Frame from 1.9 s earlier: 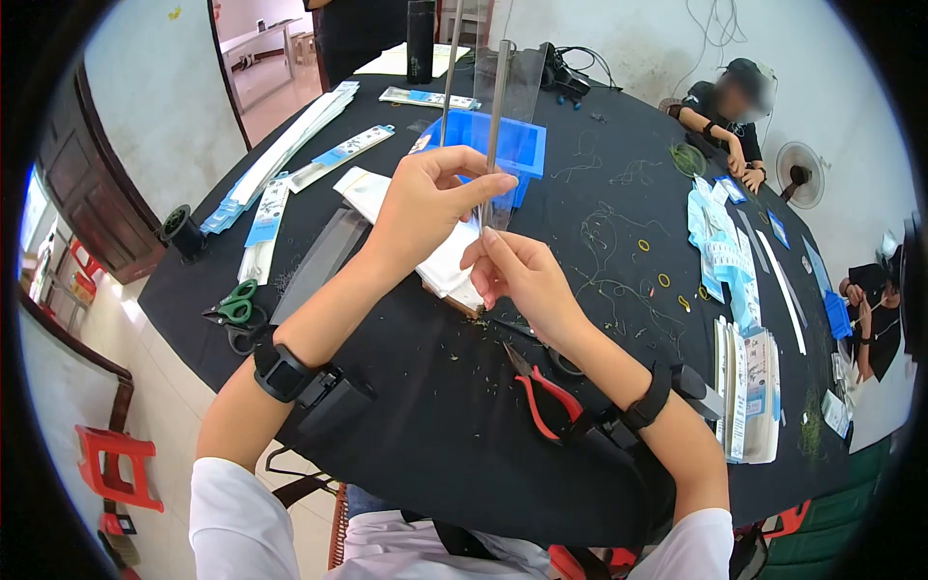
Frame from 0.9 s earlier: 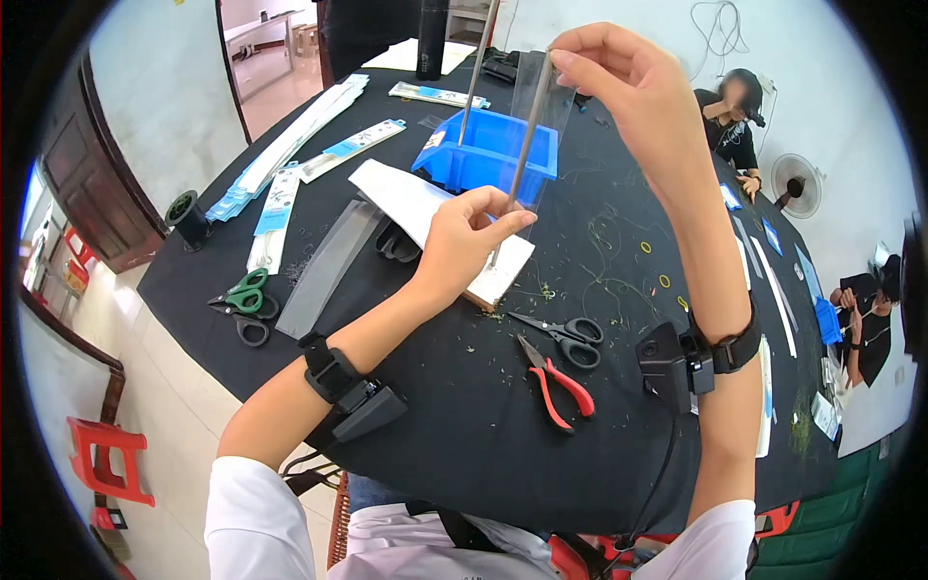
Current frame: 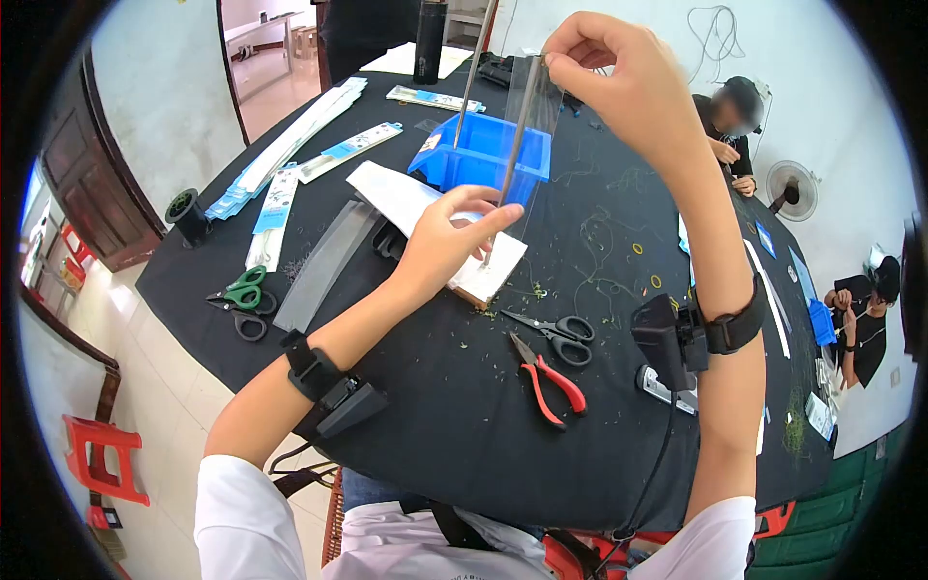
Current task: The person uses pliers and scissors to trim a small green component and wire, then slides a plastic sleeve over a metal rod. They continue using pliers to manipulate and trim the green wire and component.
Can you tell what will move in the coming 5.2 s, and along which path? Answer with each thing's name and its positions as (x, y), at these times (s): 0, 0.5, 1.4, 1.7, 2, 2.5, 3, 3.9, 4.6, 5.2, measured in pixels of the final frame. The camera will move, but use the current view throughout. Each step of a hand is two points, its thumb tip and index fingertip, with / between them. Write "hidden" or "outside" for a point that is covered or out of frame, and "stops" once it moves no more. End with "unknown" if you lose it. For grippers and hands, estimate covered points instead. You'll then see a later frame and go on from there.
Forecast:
clear plastic sleeve: (526, 138) (533, 48) (512, 216) (487, 222) (470, 232) (314, 203) (330, 262) stops
thin green wire with small component: hidden hidden hidden hidden hidden hidden hidden (630, 228) (544, 268) (629, 210)
left hand: (506, 206)/(498, 211) outside (407, 334)/(408, 343) (382, 362)/(389, 365) (384, 355)/(389, 348) (288, 289)/(280, 296) (296, 303)/(288, 276) (450, 307)/(444, 307) (443, 332)/(439, 331) (448, 345)/(448, 350)
right hand: (560, 54)/(566, 58) outside (510, 214)/(461, 254) (452, 213)/(423, 240) (418, 232)/(395, 254) (503, 212)/(486, 214) (661, 240)/(657, 242) (620, 226)/(623, 220) (531, 268)/(532, 267) (629, 208)/(631, 205)

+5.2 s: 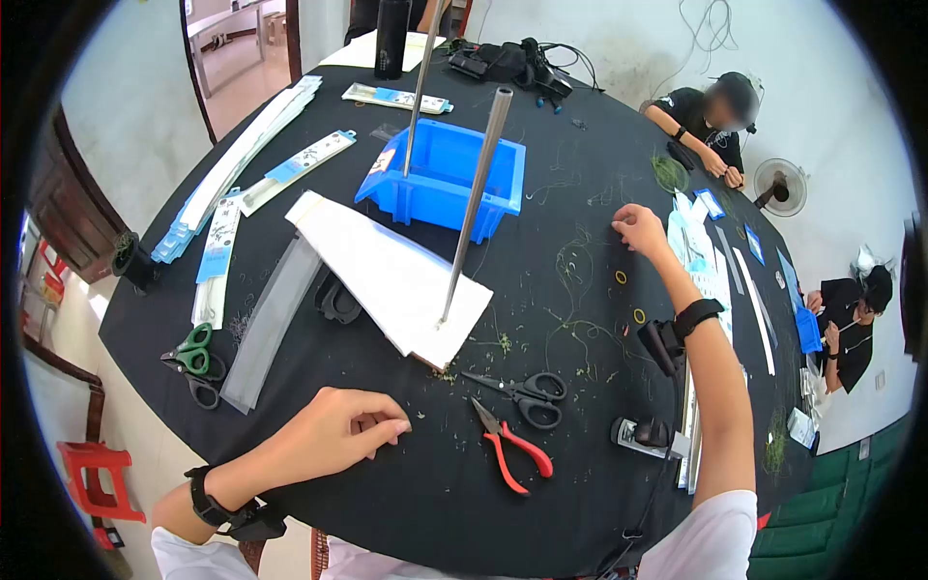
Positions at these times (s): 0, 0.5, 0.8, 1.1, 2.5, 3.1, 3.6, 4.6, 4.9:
thin green wire with small component: (613, 226) (589, 206) (588, 211) (589, 213) (587, 436) (514, 426) (508, 444) (476, 412) (477, 389)
right hand: (613, 226)/(616, 221) (590, 209)/(592, 199) (590, 212)/(594, 208) (591, 214)/(599, 215) (611, 445)/(583, 416) (529, 441)/(520, 420) (534, 469)/(534, 465) (501, 470)/(524, 437) (507, 461)/(528, 444)

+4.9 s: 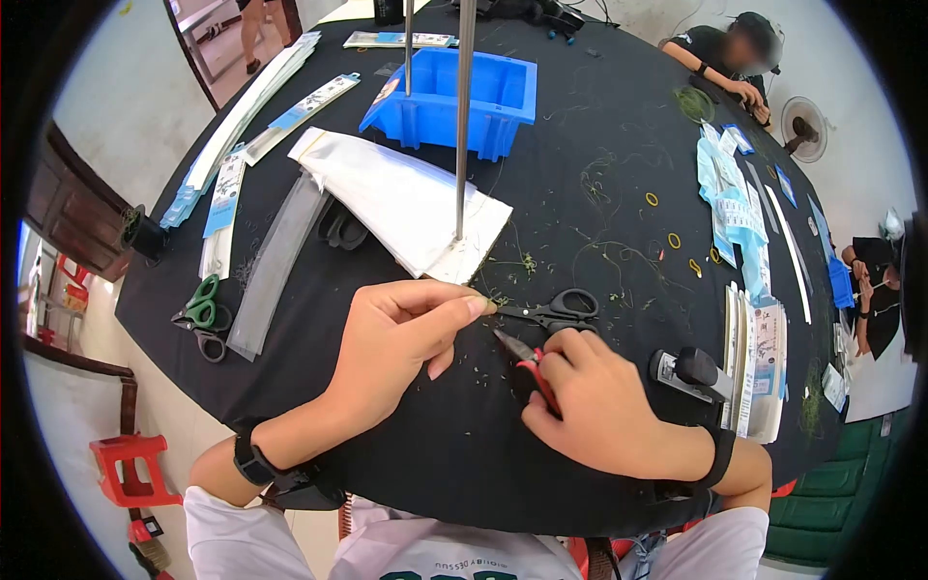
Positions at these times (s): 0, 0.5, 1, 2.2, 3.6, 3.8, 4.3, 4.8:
thin green wire with small component: (493, 306) (513, 321) (520, 336) (517, 334) (516, 347) (517, 345) (504, 327) (494, 312)
red-handled pliers: (536, 365) (558, 290) (554, 300) (560, 322) (542, 312) (540, 308) (554, 304) (546, 305)
left hand: (470, 303)/(484, 306) (494, 316)/(503, 334) (500, 329)/(506, 341) (502, 334)/(508, 332) (498, 351)/(496, 352) (501, 349)/(496, 349) (491, 319)/(491, 333) unknown
right hand: (533, 398)/(557, 377) (545, 330)/(538, 314) (530, 344)/(527, 324) (532, 349)/(543, 322) (524, 350)/(530, 332) (525, 347)/(532, 332) (539, 331)/(537, 307) (540, 340)/(534, 302)

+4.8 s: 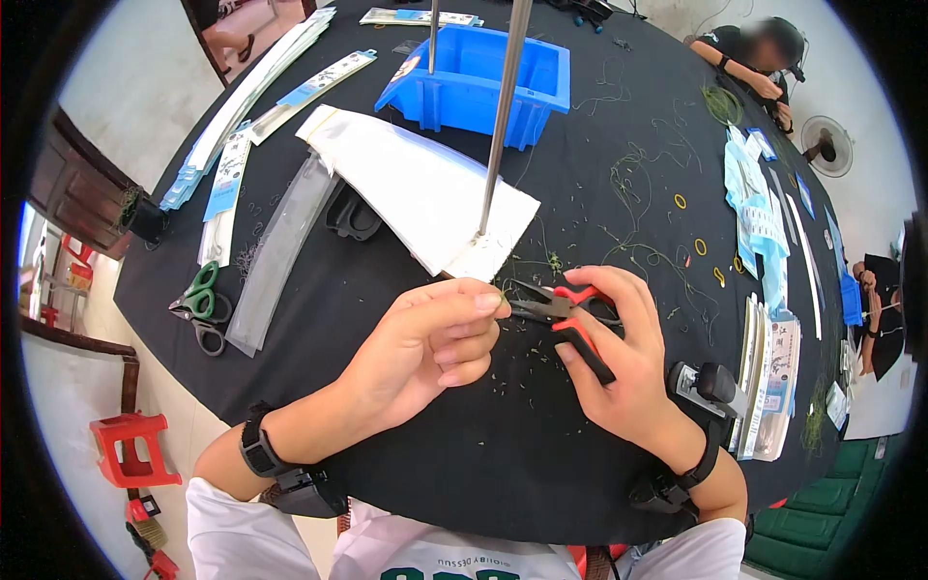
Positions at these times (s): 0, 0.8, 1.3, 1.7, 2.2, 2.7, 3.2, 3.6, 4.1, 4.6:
thin green wire with small component: (522, 323) (506, 295) (506, 298) (512, 304) (504, 300) (530, 317) (544, 352) (540, 360) (541, 363) (496, 291)
red-handled pliers: (571, 310) (576, 311) (567, 320) (572, 330) (569, 327) (607, 293) (574, 337) (564, 352) (559, 351) (556, 338)
black scissors: (536, 318) (536, 318) (536, 318) (536, 318) (536, 318) (536, 318) (536, 318) (536, 318) (536, 318) (580, 314)
right hand: (566, 351)/(563, 311) (565, 349)/(572, 320) (561, 353)/(570, 326) (557, 361)/(575, 343) (557, 359)/(564, 341) (573, 344)/(574, 316) (559, 367)/(565, 341) (563, 373)/(569, 349) (562, 369)/(566, 349) (546, 373)/(545, 345)

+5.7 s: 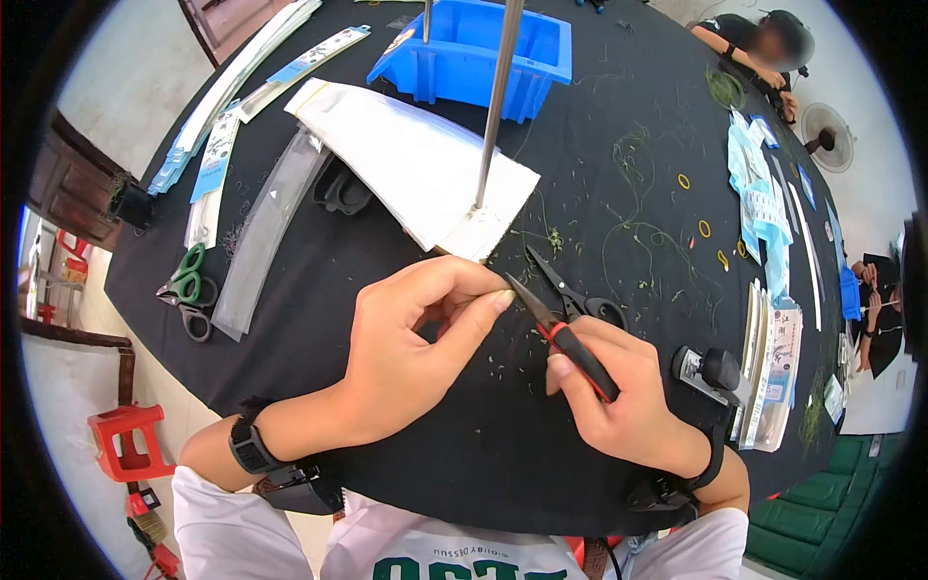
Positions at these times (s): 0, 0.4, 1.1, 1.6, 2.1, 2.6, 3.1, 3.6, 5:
thin green wire with small component: (515, 293) (513, 287) (508, 291) (510, 294) (512, 295) (498, 268) (505, 274) stops
red-handled pliers: (555, 331) (555, 324) (551, 330) (554, 333) (558, 331) (567, 318) (567, 310) (574, 323) (571, 321)
left hand: (493, 303)/(495, 301) (492, 299)/(494, 296) (489, 301)/(491, 304) (490, 306)/(488, 308) (492, 305)/(495, 304) (478, 268)/(486, 278) (489, 277)/(492, 287) (492, 281)/(497, 287) (481, 287)/(486, 289)
right hand: (549, 367)/(553, 369) (553, 361)/(546, 372) (556, 363)/(547, 371) (549, 372)/(550, 378) (553, 366)/(553, 385) (550, 363)/(556, 327) (550, 354)/(566, 316) (555, 361)/(571, 339) (552, 353)/(564, 336)

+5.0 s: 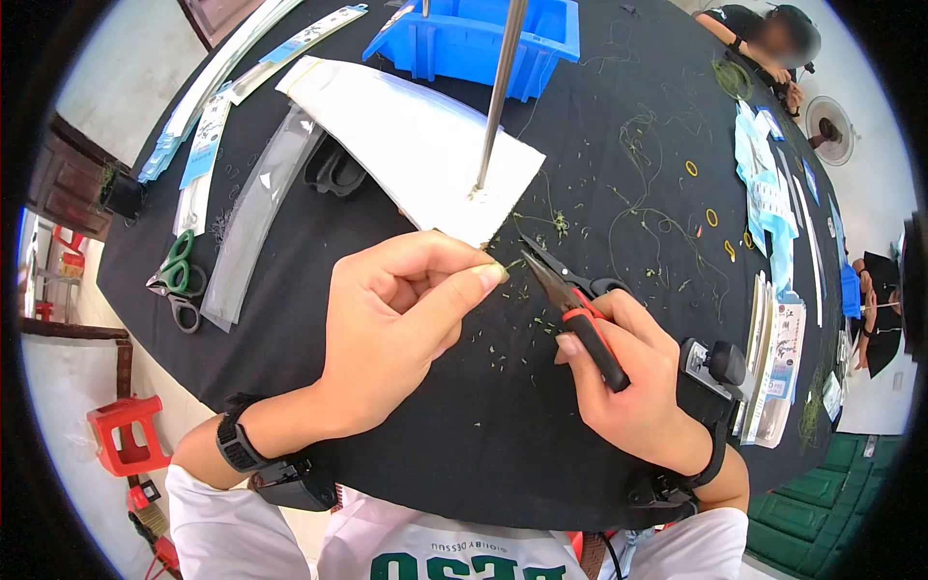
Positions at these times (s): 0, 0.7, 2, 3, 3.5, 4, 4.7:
thin green wire with small component: (510, 267) (553, 334) (548, 338) (502, 255) (506, 265) (501, 255) (514, 272)
red-handled pliers: (579, 310) (609, 297) (592, 309) (573, 288) (567, 296) (572, 292) (574, 303)
left hand: (484, 273)/(488, 275) (529, 343)/(533, 337) (523, 340)/(527, 332) (481, 261)/(492, 267) (489, 267)/(501, 272) (482, 254)/(491, 262) (497, 273)/(507, 280)
right hand: (558, 344)/(571, 327) (564, 356)/(565, 319) (562, 349)/(583, 319) (563, 333)/(574, 293) (562, 335)/(576, 302) (559, 335)/(572, 298) (553, 342)/(574, 318)

